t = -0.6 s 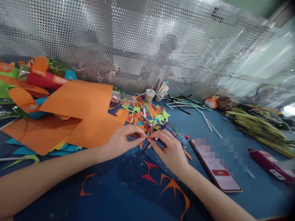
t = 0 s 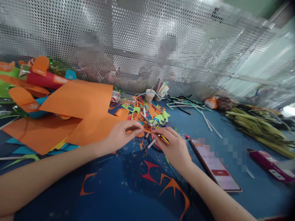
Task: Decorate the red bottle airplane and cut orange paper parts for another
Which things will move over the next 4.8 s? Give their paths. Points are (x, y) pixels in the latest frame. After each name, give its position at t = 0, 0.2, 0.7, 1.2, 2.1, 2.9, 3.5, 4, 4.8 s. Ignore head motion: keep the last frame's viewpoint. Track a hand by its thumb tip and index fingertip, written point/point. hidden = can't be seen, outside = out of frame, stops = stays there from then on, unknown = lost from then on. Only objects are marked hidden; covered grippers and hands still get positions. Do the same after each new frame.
small orange paper strip: (146, 131) (142, 127) (144, 131) (123, 114) stops
small orange paper piece: hidden hidden hidden (132, 130) (132, 131) (137, 149) (139, 147) stops
white tape backing strip: (152, 144) (152, 142) (151, 145) (158, 151) (156, 149) hidden hidden hidden hidden
left hand: (141, 131)/(142, 132) (138, 125)/(139, 126) (141, 129)/(141, 129) (125, 120)/(125, 120) (130, 131)/(134, 128) (137, 144)/(139, 144) (135, 154)/(136, 154) (134, 150)/(136, 153) (134, 152)/(135, 153)
right hand: (155, 134)/(151, 134) (156, 132)/(155, 130) (153, 136)/(150, 134) (150, 143)/(158, 151) (146, 144)/(143, 144) (138, 156)/(139, 152) (140, 152)/(139, 152) (142, 149)/(140, 152) (143, 150)/(141, 152)

